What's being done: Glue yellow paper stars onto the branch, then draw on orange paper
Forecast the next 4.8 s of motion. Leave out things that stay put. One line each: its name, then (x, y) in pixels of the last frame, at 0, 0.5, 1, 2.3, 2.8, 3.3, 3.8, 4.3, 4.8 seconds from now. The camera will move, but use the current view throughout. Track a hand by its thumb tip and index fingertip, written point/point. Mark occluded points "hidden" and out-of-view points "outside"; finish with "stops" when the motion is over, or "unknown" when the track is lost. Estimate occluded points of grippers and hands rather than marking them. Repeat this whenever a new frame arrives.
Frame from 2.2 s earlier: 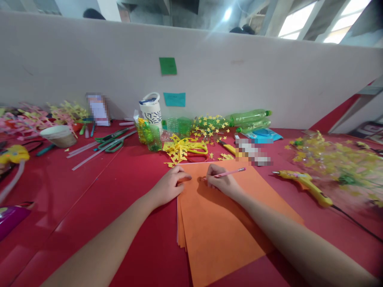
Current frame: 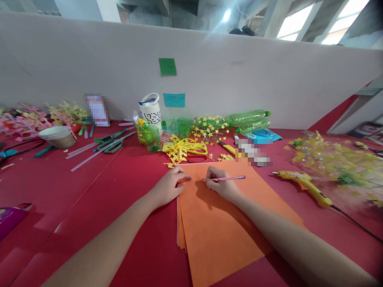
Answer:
pink pencil: (225, 179) (223, 180) (229, 169) (222, 179) (223, 179) (224, 179) (225, 178) (223, 180) (220, 183)
right hand: (208, 181)/(210, 182) (207, 182)/(209, 184) (209, 169)/(212, 176) (205, 184)/(206, 185) (206, 181)/(207, 183) (207, 183)/(209, 183) (207, 184)/(210, 184) (205, 185)/(207, 185) (204, 185)/(205, 186)

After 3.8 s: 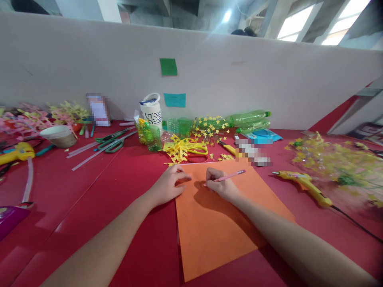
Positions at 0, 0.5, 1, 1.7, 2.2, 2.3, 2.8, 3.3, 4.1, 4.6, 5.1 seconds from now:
pink pencil: (225, 178) (223, 180) (221, 183) (224, 181) (224, 183) (224, 184) (222, 186) (224, 183) (221, 183) stops
left hand: (185, 186)/(192, 179) (185, 185)/(192, 180) (185, 185)/(192, 180) (184, 186)/(193, 179) (184, 186)/(192, 179) (184, 186)/(192, 179) (185, 186)/(193, 179) (178, 181)/(190, 178) (187, 189)/(190, 175) stops
right hand: (208, 184)/(211, 184) (206, 185)/(208, 185) (204, 185)/(205, 186) (208, 183)/(210, 184) (208, 184)/(210, 185) (208, 184)/(209, 186) (206, 188)/(208, 189) (205, 184)/(207, 186) (203, 189)/(205, 190) (203, 187)/(205, 189) (203, 185)/(205, 186)

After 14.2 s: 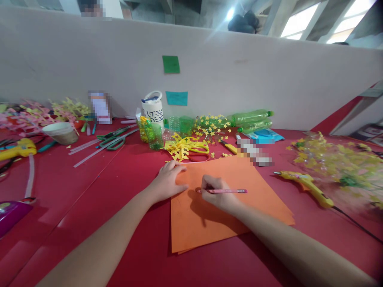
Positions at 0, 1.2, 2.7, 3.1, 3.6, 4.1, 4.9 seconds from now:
pink pencil: (223, 191) (220, 190) (221, 186) (221, 185) (222, 184) (222, 184) (219, 190)

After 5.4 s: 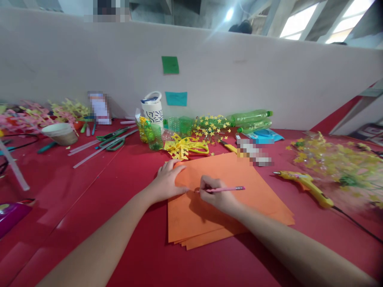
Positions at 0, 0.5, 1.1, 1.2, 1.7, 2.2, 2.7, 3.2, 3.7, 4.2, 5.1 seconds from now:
orange paper sheet: (217, 195) (217, 195) (217, 195) (217, 195) (216, 195) (213, 181) stops
left hand: (189, 190)/(186, 168) (188, 190)/(186, 168) (188, 190)/(186, 168) (188, 190)/(186, 168) (181, 179)/(186, 167) (174, 167)/(179, 165) (188, 185)/(186, 169) stops

